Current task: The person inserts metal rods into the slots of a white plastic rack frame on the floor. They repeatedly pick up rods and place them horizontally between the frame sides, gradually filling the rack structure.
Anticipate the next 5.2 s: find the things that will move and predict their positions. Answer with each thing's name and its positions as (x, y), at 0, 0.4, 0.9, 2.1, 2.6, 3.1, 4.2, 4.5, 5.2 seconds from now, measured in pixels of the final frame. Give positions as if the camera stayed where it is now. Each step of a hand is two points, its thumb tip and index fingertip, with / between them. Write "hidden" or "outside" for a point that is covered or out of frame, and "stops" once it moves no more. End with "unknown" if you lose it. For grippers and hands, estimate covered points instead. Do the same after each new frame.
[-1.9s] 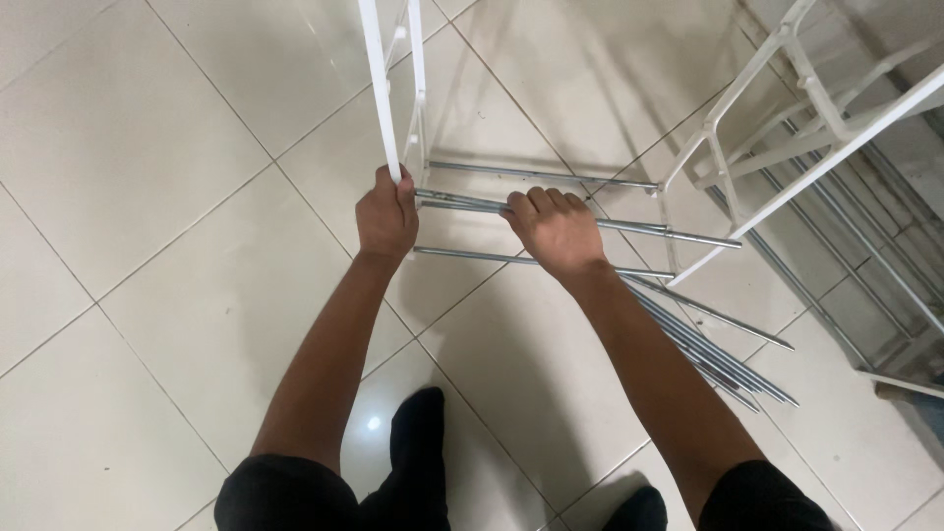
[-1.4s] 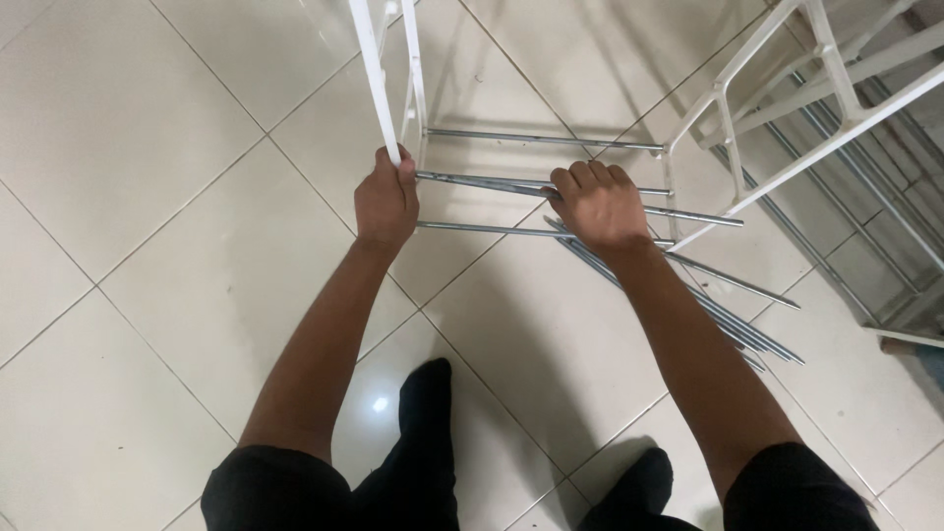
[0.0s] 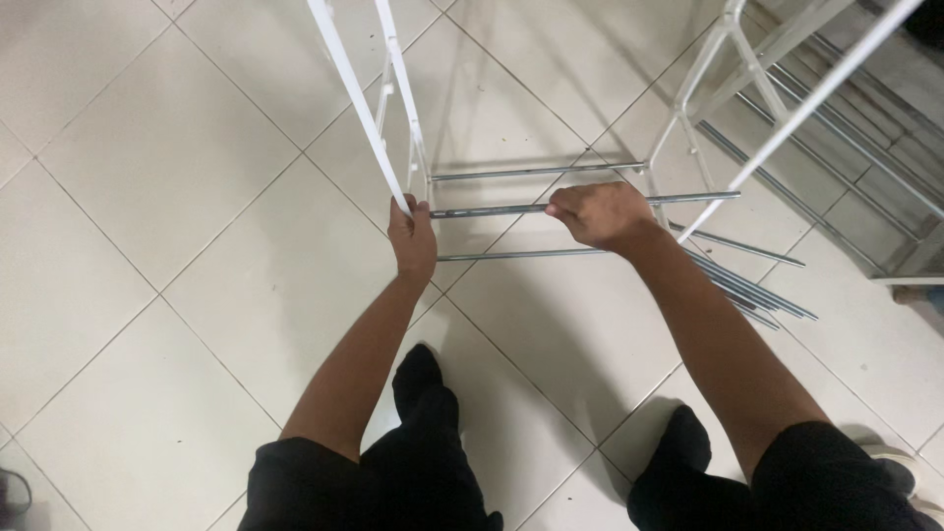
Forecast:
white plastic rack frame: (537, 192) (521, 186) (522, 191) (532, 190) (531, 192) (518, 190) (512, 188) (512, 188) (500, 187)
metal rod: (583, 205) (575, 202) (561, 208) (555, 220) (563, 217) (547, 205) (540, 204) (541, 213) (515, 212)
left hand: (424, 200)/(422, 202) (427, 210)/(418, 212) (422, 210)/(414, 213) (451, 237)/(407, 205) (445, 227)/(406, 207) (426, 205)/(399, 204) (414, 214)/(391, 198) (423, 223)/(396, 214) (389, 213)/(368, 211)
right hand: (548, 210)/(559, 207) (527, 213)/(535, 204) (511, 214)/(516, 216) (480, 222)/(491, 229) (467, 220)/(485, 220) (446, 216)/(462, 211) (502, 214)/(528, 215) (499, 213)/(532, 223) (559, 204)/(583, 213)

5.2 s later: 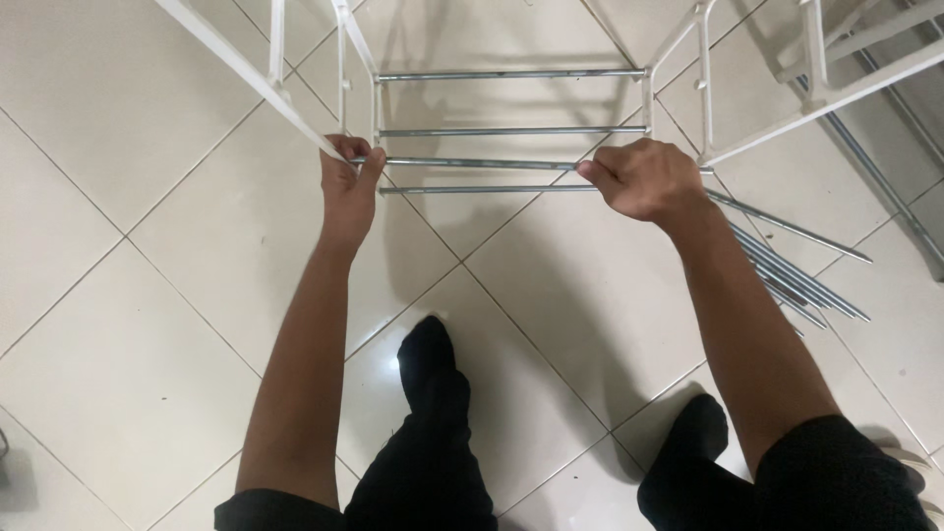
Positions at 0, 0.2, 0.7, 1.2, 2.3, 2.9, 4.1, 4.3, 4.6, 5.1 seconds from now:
white plastic rack frame: (513, 131) (512, 127) (507, 120) (509, 122) (527, 138) (519, 144) (541, 142) (542, 152) (538, 154) (541, 146)
metal rod: (528, 165) (526, 168) (515, 173) (522, 182) (528, 194) (509, 185) (513, 165) (514, 173) stops
left hand: (379, 152)/(353, 148) (395, 165)/(354, 151) (384, 166)/(331, 136) (386, 164)/(337, 139) (371, 177)/(357, 155) (400, 185)/(358, 177) (660, 205)/(642, 200) (663, 211)/(649, 206) (654, 217)/(640, 213) (649, 211)/(640, 211)
right hand: (582, 162)/(609, 174) (579, 168)/(599, 184) (601, 188)/(621, 179) (602, 194)/(616, 201) (605, 213)/(627, 214) (608, 215)/(613, 196) (663, 207)/(669, 196) (671, 210)/(675, 200) (669, 218)/(672, 213) (668, 218)/(675, 208)

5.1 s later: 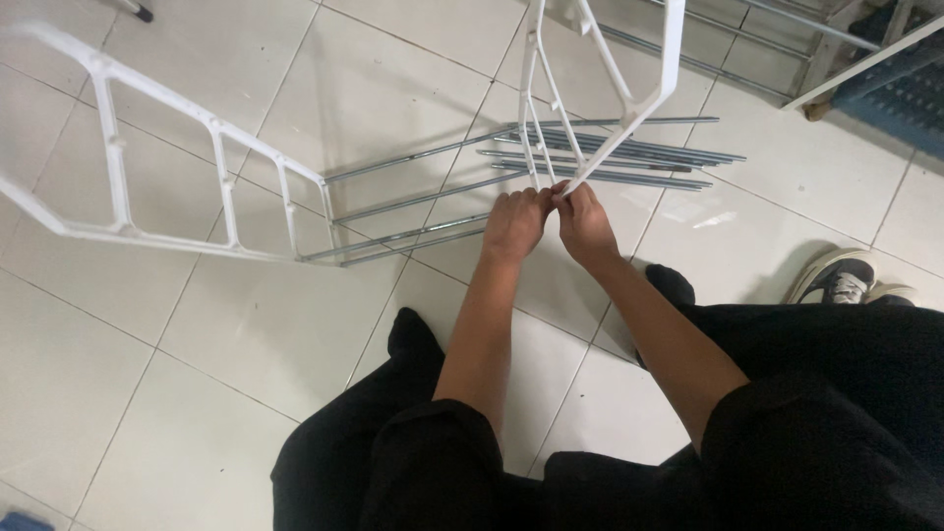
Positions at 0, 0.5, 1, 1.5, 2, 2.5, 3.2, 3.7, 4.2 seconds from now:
metal rod: (428, 229) (430, 234) (433, 243) (435, 240) (430, 242) (429, 243) (432, 243) (437, 238) (454, 242)
left hand: (548, 201)/(542, 204) (552, 199)/(543, 202) (554, 198)/(549, 201) (550, 200)/(554, 199) (543, 203)/(547, 200) (552, 202)/(547, 200) (549, 199)/(545, 199) (486, 233)/(477, 218) (372, 270)/(325, 287)
right hand: (559, 202)/(560, 192) (562, 198)/(561, 187) (563, 204)/(562, 191) (565, 202)/(564, 186) (560, 201)/(559, 185) (559, 201)/(560, 185) (559, 200)/(560, 182) (548, 181)/(554, 181) (564, 178)/(573, 180)

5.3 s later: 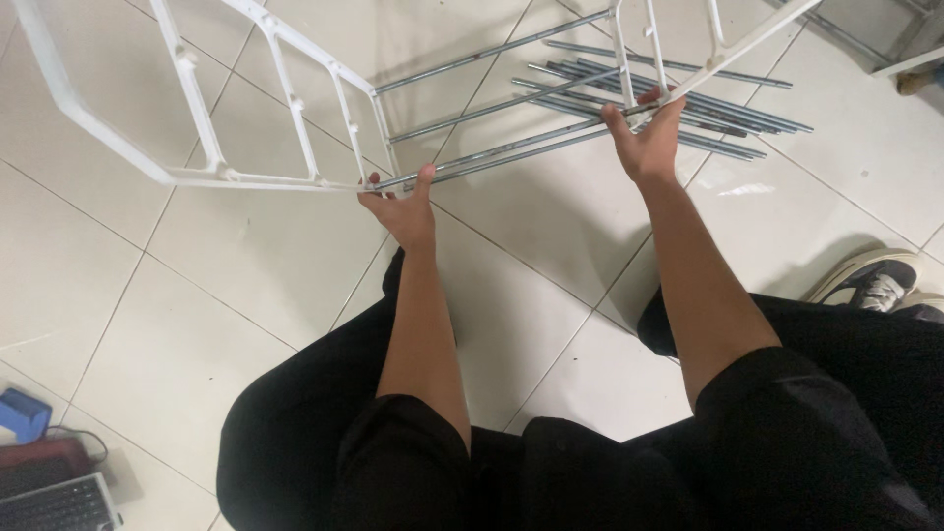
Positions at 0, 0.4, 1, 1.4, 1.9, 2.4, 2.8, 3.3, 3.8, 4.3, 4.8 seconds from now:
white plastic rack frame: (504, 105) (505, 107) (509, 106) (498, 112) (491, 111) (502, 101) (493, 98) (484, 102) (497, 142) (475, 174) (488, 176)
metal rod: (510, 146) (510, 147) (512, 144) (497, 154) (486, 157) (494, 136) (489, 143) (479, 144) (500, 184) (484, 202) (496, 219)
metal rod: hidden hidden hidden hidden hidden (652, 127) (669, 161) (710, 137) (530, 122) (615, 178) (644, 197)
left hand: (432, 166)/(367, 177) (426, 167)/(365, 176) (424, 165)/(366, 174) (417, 170)/(356, 192) (569, 178)/(556, 132) (559, 120)/(557, 110) (553, 124)/(551, 111) (549, 127)/(548, 113) (572, 184)/(576, 151) (386, 221)/(368, 200) (381, 220)/(345, 196)
right hand: (608, 110)/(654, 92) (599, 121)/(649, 103) (601, 117)/(650, 102) (604, 133)/(632, 121) (642, 165)/(651, 138) (663, 165)/(669, 132) (689, 174)/(685, 166) (723, 150)/(739, 141) (581, 153)/(586, 136) (612, 188)/(614, 167) (626, 199)/(633, 192)

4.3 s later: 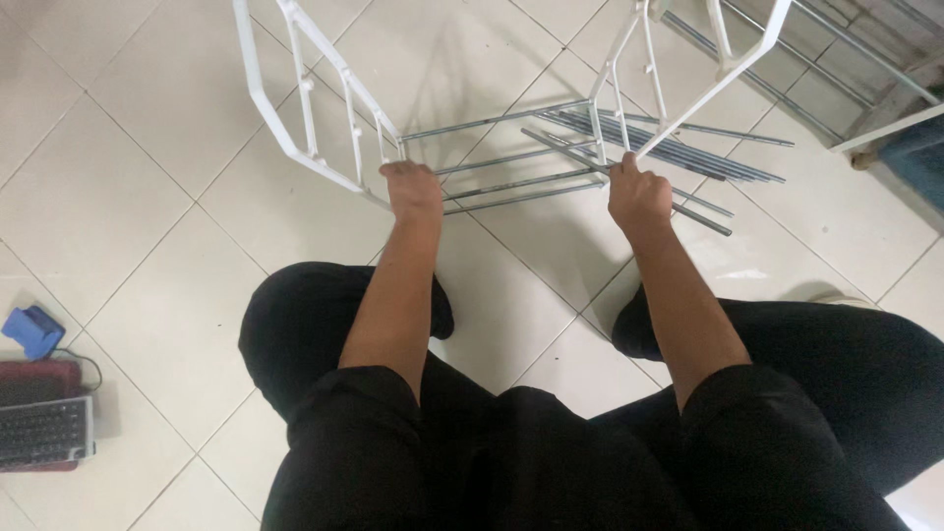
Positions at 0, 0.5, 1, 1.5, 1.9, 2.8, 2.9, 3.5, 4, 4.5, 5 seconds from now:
white plastic rack frame: (504, 159) (515, 164) (521, 201) (518, 203) (525, 199) stops
metal rod: (509, 184) (517, 202) (517, 247) (510, 248) (511, 241) (517, 244) (517, 241) (518, 246) (520, 239) (517, 239) (523, 245)
metal rod: (622, 178) (645, 197) (548, 183) (546, 199) (545, 199) (546, 199) (547, 194) (546, 193) (543, 189) (546, 185) (551, 199)
left hand: (422, 190)/(410, 171) (416, 193)/(389, 168) (422, 189)/(413, 181) (417, 182)/(410, 169) (424, 180)/(412, 164) (415, 184)/(412, 162) (417, 184)/(411, 159) (416, 175)/(414, 164) (417, 183)/(407, 160) (412, 184)/(407, 162) (423, 181)/(421, 175)
right hand: (620, 185)/(622, 169) (630, 197)/(637, 193) (531, 187)/(552, 186) (540, 197)/(560, 208) (539, 198)/(557, 209) (528, 199)/(535, 192) (528, 196)/(535, 190) (533, 193)/(530, 183) (522, 190)/(532, 192) (517, 184)/(529, 177) (510, 189)/(530, 207)

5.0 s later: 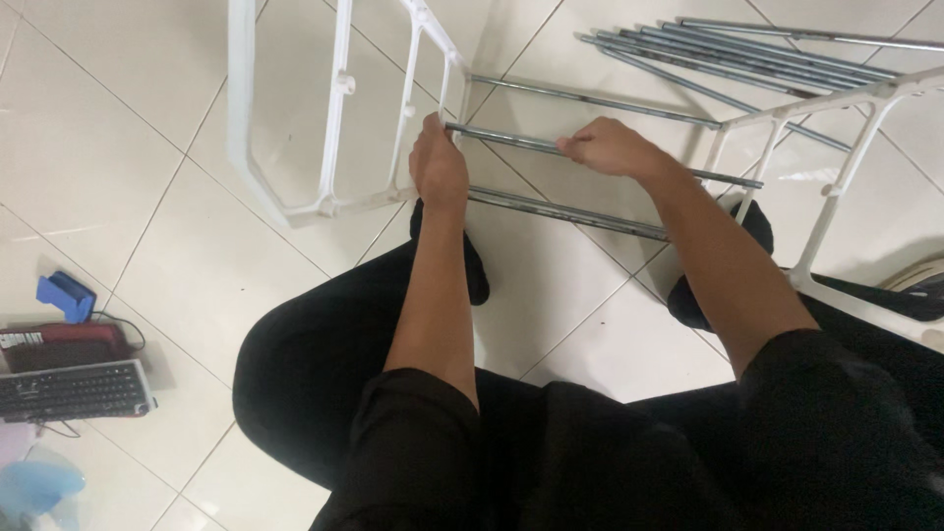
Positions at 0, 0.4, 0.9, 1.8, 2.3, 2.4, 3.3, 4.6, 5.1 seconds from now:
white plastic rack frame: (578, 152) (568, 153) (565, 164) (562, 163) (563, 159) (562, 161) (557, 156) (562, 148) (566, 138)
metal rod: (563, 212) (553, 207) (550, 218) (553, 217) (549, 217) (549, 215) (549, 213) (553, 207) (555, 195)
metal rod: (602, 155) (600, 138) (589, 155) (578, 162) (574, 152) (577, 155) (578, 134) (581, 141) (570, 135)
left hand: (442, 133)/(438, 125) (429, 126)/(429, 125) (431, 134)/(428, 125) (450, 132)/(426, 124) (434, 137)/(423, 122) (442, 135)/(422, 121) (438, 123)/(411, 115) (451, 131)/(409, 105) (554, 141)/(541, 133)
right hand: (551, 143)/(574, 164) (540, 134)/(563, 139) (542, 149)/(551, 148) (551, 151)/(572, 174) (561, 152)/(584, 162) (562, 150)/(586, 168) (562, 135)/(580, 143) (560, 129)/(562, 140) (595, 130)/(603, 105)

